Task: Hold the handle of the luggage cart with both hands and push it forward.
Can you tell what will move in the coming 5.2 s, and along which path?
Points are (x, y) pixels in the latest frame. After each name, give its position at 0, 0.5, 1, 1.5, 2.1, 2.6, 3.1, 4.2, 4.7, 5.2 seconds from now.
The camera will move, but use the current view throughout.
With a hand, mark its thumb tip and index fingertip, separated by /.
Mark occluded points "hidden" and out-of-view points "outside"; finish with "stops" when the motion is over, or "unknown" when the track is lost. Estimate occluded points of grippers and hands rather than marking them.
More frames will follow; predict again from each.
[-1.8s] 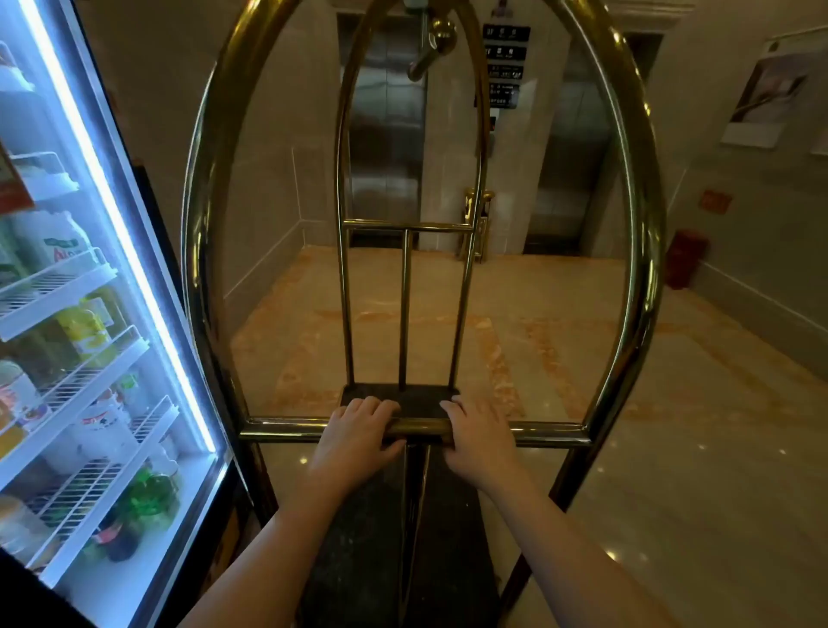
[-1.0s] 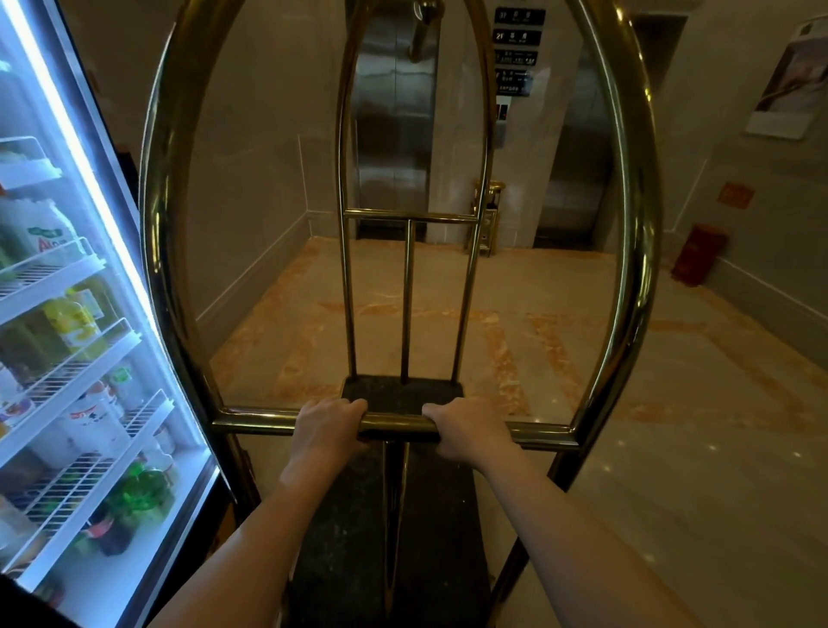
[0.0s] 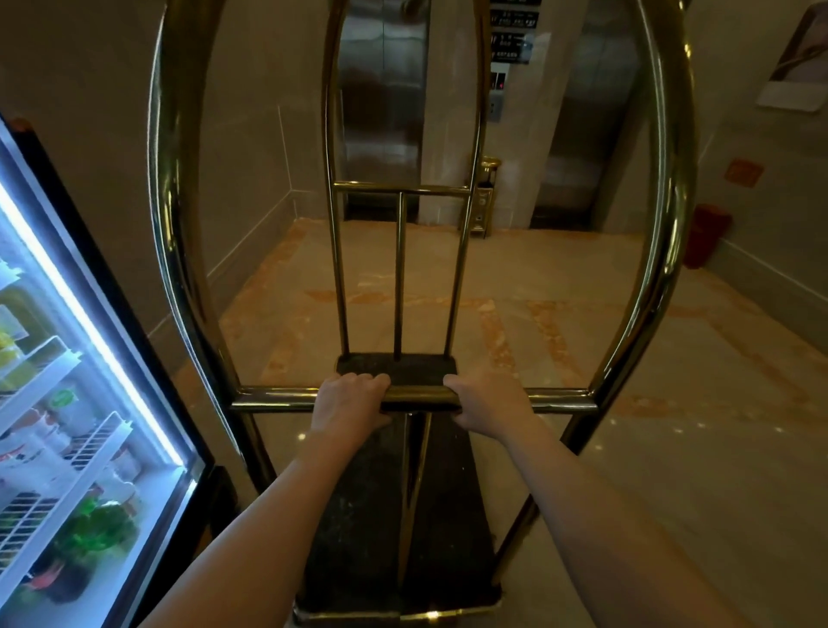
brass luggage cart: (417, 399) (419, 348) (400, 303) (391, 270) (395, 239) (405, 219) (407, 203) (407, 175) (403, 167) (399, 158)
left hand: (389, 407)/(383, 387) (394, 355)/(391, 339) (380, 310)/(378, 299) (373, 277)/(372, 267) (378, 244)/(378, 237) (391, 224)/(390, 217) (396, 205)/(394, 200) (396, 178)/(395, 174) (394, 169)/(393, 165) (391, 160)/(390, 157)
right hand: (447, 406)/(450, 397) (443, 353)/(444, 342) (421, 309)/(421, 297) (409, 272)/(410, 263) (410, 240)/(412, 232) (418, 220)/(419, 214) (420, 205)/(422, 199) (417, 176)/(419, 173) (412, 167)/(414, 164) (408, 158)/(410, 156)

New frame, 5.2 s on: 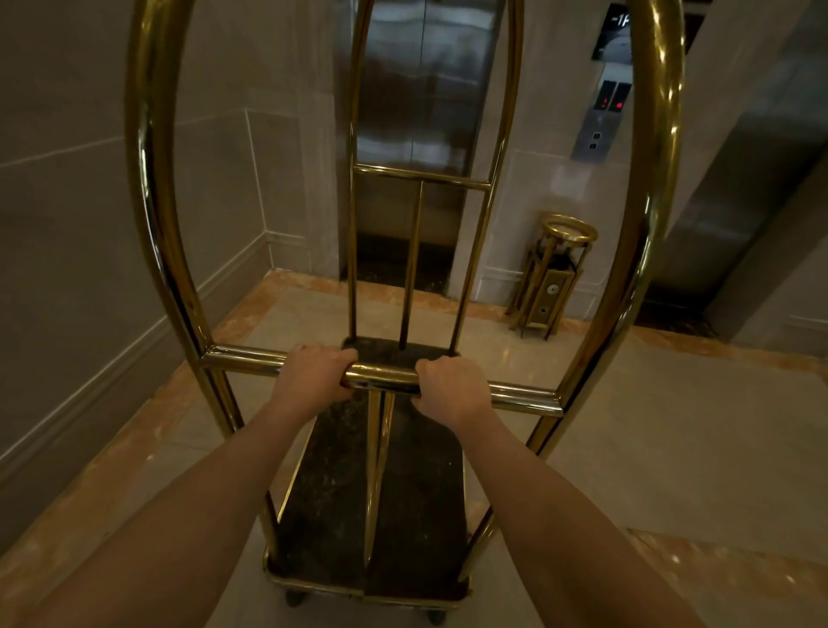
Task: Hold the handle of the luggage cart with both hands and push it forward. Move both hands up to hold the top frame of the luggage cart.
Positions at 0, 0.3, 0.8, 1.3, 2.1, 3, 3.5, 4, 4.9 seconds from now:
brass luggage cart: (382, 378) (386, 339) (394, 285) (400, 255) (410, 228) (411, 212) stops
left hand: (353, 381)/(353, 368) (361, 341)/(362, 329) (373, 287)/(375, 277) (382, 255)/(384, 246) (394, 229)/(394, 222) (395, 214)/(397, 206) (396, 212)/(397, 204) (397, 211)/(398, 203) (400, 199)/(397, 194)
right hand: (412, 386)/(422, 377) (413, 342)/(421, 336) (416, 290)/(424, 285) (419, 258)/(426, 253) (425, 230)/(430, 225) (425, 215)/(429, 211) (425, 213)/(429, 208) (426, 215)/(431, 210) (430, 215)/(430, 202)

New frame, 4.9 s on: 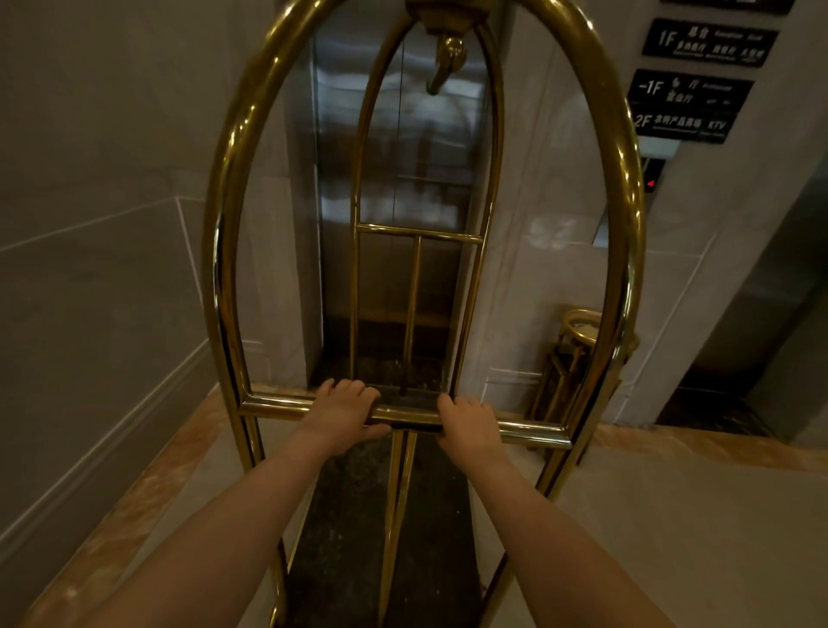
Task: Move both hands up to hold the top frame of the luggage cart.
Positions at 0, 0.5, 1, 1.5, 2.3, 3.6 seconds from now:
left hand: (383, 416)/(377, 396) (246, 302)/(207, 264) (241, 304)/(212, 277) (245, 304)/(212, 271) (246, 297)/(212, 270) (260, 309)/(213, 272)
right hand: (440, 428)/(439, 401) (437, 429)/(440, 399) (435, 424)/(436, 407) (594, 327)/(621, 315) (592, 323)/(615, 315) (583, 321)/(614, 320)

